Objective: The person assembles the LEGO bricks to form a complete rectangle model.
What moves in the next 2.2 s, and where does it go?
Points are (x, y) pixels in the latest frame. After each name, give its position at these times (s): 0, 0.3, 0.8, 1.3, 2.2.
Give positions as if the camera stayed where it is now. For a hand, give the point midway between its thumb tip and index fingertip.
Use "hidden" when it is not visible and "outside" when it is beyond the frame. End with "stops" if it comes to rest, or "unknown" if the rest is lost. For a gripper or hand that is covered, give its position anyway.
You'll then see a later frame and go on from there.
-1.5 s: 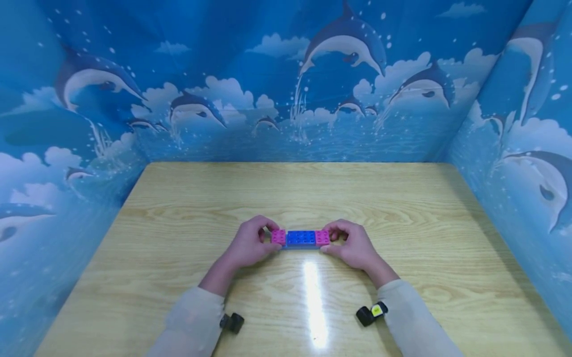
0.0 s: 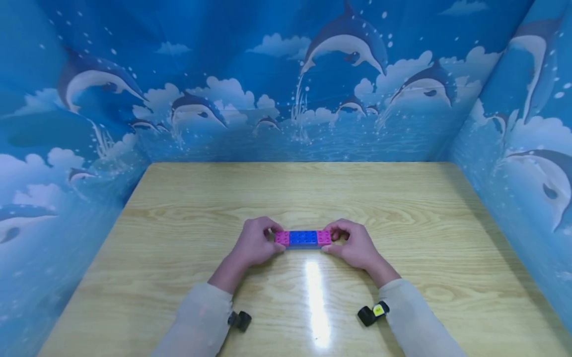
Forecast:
left hand: (283, 241) (283, 241) (282, 241) (279, 236) (276, 230)

